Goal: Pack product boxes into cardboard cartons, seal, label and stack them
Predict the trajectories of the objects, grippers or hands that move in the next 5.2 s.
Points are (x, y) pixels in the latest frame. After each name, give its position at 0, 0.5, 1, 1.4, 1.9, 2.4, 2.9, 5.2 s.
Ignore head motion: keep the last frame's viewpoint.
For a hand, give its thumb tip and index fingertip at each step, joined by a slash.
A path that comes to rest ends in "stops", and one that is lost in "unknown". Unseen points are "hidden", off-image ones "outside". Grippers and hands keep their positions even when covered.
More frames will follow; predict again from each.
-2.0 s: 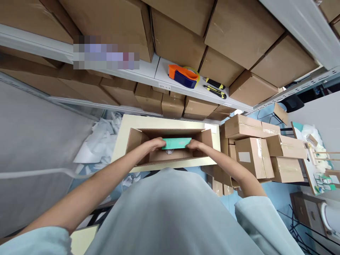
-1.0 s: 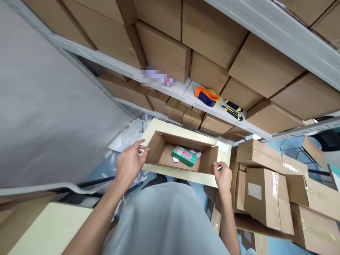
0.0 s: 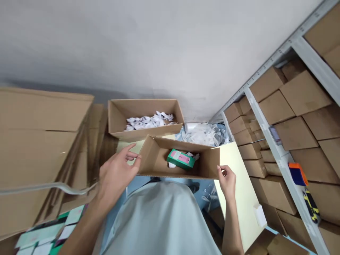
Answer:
green product box: (181, 159) (153, 149) stops
long brown cardboard carton: (180, 159) (141, 147) (141, 145) (143, 148) (146, 148) (144, 148) (143, 150) (146, 148)
crumpled white paper piece: hidden hidden hidden hidden hidden (146, 110) (149, 142) hidden
left hand: (138, 156)/(137, 145) (81, 154)/(79, 145) (98, 132)/(95, 123) (101, 133)/(106, 129) (98, 135)/(108, 131) (98, 136)/(108, 131) (102, 137)/(109, 129) (94, 141)/(106, 134)
right hand: (218, 165)/(218, 171) (180, 137)/(185, 143) (179, 122)/(185, 129) (156, 114)/(156, 114) (152, 123)/(152, 124) (148, 108)/(148, 110) (149, 137)/(154, 142) (136, 116)/(139, 114)

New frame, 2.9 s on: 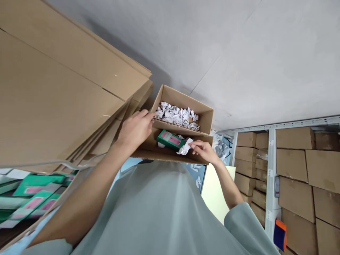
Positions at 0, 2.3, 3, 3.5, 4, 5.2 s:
green product box: (171, 140) (171, 140) (171, 140) (171, 140) (172, 142) (218, 209)
long brown cardboard carton: (170, 145) (173, 146) (172, 143) (171, 145) (169, 145) (241, 228)
crumpled white paper wad: hidden hidden (171, 141) (149, 147) (145, 143) (213, 196)
left hand: (151, 122)/(157, 115) (144, 123)/(154, 120) (147, 121)/(155, 117) (150, 123)/(157, 113) (134, 142)/(127, 129) (239, 207)/(237, 193)
right hand: (190, 146)/(186, 147) (177, 110)/(179, 108) (180, 151)/(174, 150) (195, 149)/(192, 145) (209, 160)/(209, 162) outside

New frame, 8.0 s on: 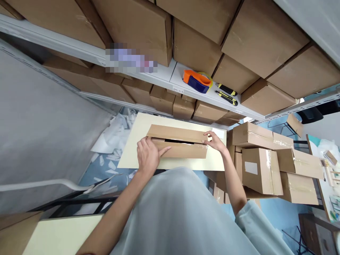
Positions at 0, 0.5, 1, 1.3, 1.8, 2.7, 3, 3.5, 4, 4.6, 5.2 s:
left hand: (170, 142)/(151, 136) (167, 136)/(159, 131) (169, 138)/(155, 121) (169, 137)/(155, 122) (168, 138)/(156, 122) (167, 137)/(155, 121) (167, 137)/(154, 121) (167, 137)/(153, 120) (169, 137)/(156, 121) (166, 139)/(156, 123) (166, 140)/(157, 125)
right hand: (201, 140)/(203, 136) (200, 139)/(204, 138) (198, 139)/(202, 139) (197, 139)/(202, 139) (198, 140)/(203, 140) (220, 130)/(219, 126) (224, 131)/(216, 124) (194, 139)/(206, 130) (195, 139)/(208, 129) (194, 144)/(208, 133) (197, 146)/(210, 136)

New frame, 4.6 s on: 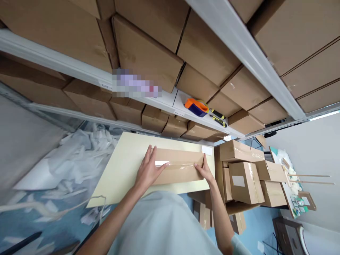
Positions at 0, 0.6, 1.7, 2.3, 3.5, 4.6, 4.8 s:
orange and blue tape dispenser: (197, 108) (197, 108) (192, 103) (194, 114) (183, 169) (185, 192) (190, 191)
left hand: (166, 161)/(156, 144) (167, 162)/(157, 147) (195, 116)/(197, 108) (185, 135)/(186, 127) (166, 167)/(167, 159) (165, 184)/(167, 190) (144, 184)/(144, 189)
right hand: (195, 163)/(203, 151) (197, 165)/(204, 154) (197, 111)/(197, 104) (193, 122)/(195, 117) (181, 184)/(182, 173) (189, 207)/(192, 199) (193, 204)/(197, 198)

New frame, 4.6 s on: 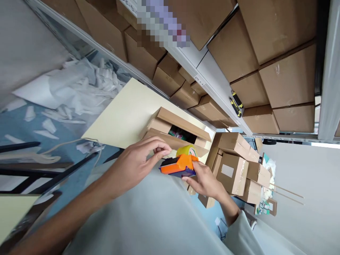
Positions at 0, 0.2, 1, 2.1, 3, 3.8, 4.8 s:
long brown cardboard carton: (176, 133) (176, 133) (176, 133) (176, 133) (171, 133) (174, 135) (169, 133)
orange and blue tape dispenser: (180, 163) (184, 164) (184, 128) (176, 133) (172, 131) (175, 134) (224, 152)
left hand: (168, 148)/(166, 154) (144, 139)/(142, 144) (147, 116)/(145, 124) (144, 121)/(141, 123) (149, 125)/(145, 123) (153, 124)/(154, 118) (151, 123)/(150, 131)
right hand: (181, 179)/(185, 173) (186, 178)/(190, 174) (182, 129)/(193, 136) (173, 135)/(187, 138) (167, 132)/(184, 137) (168, 138)/(182, 144) (223, 154)/(227, 158)

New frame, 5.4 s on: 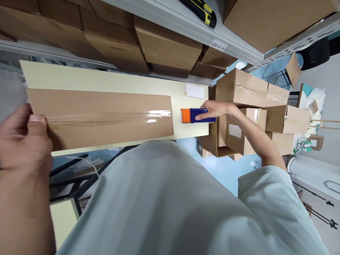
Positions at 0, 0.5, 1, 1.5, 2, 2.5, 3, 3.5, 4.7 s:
long brown cardboard carton: (104, 118) (106, 119) (105, 117) (105, 117) (105, 117) (113, 118) (104, 119) (108, 121) (127, 114)
orange and blue tape dispenser: (197, 115) (186, 119) (189, 100) outside outside outside stops
left hand: (47, 118)/(61, 112) (54, 122)/(17, 106) (139, 111)/(146, 96) (96, 10)/outside (62, 18)/outside (70, 124)/(21, 92) (167, 131)/(170, 113) (168, 133)/(170, 115) (74, 115)/(23, 87)
right hand: (192, 122)/(205, 120) (183, 121)/(192, 121) (190, 109)/(197, 104) outside outside (161, 95)/(172, 75) (172, 121)/(174, 105) (175, 120)/(174, 108) (129, 114)/(170, 101)

